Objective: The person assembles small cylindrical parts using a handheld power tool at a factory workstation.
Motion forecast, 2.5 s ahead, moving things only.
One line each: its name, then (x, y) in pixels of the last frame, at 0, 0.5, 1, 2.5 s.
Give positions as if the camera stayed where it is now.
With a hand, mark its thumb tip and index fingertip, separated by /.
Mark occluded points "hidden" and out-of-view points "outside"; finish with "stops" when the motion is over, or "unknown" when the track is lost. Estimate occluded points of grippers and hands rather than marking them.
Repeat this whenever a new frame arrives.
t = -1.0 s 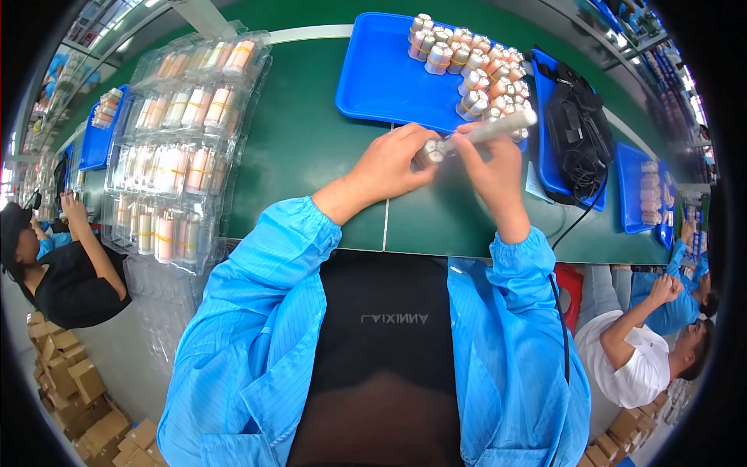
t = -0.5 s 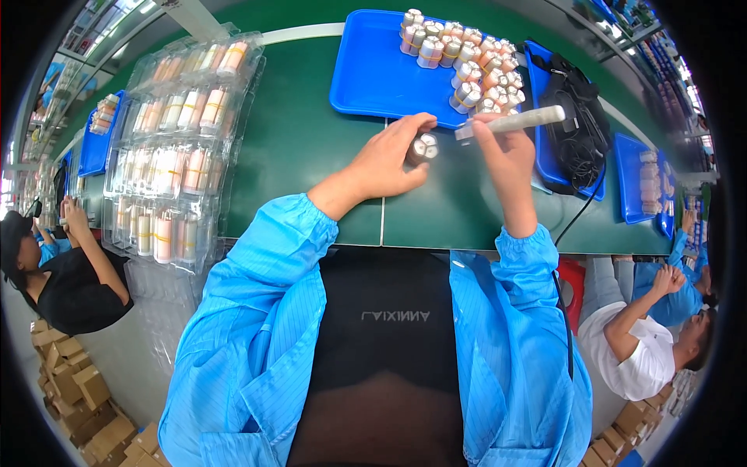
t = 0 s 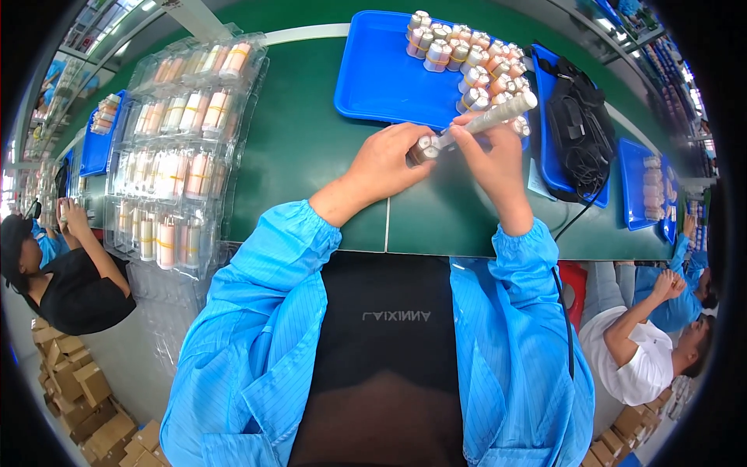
banded bundle of small white cylinders: (425, 149) (427, 148) (428, 143) (393, 131)
slim white pen-shaped tool: (488, 119) (482, 124) (523, 132) (498, 138)
left hand: (431, 164)/(431, 135) (429, 162)/(433, 131) (433, 155)/(425, 115) (383, 109)/(417, 108)
right hand: (453, 128)/(459, 119) (445, 132)/(453, 124) (490, 123)/(490, 118) (467, 138)/(471, 136)

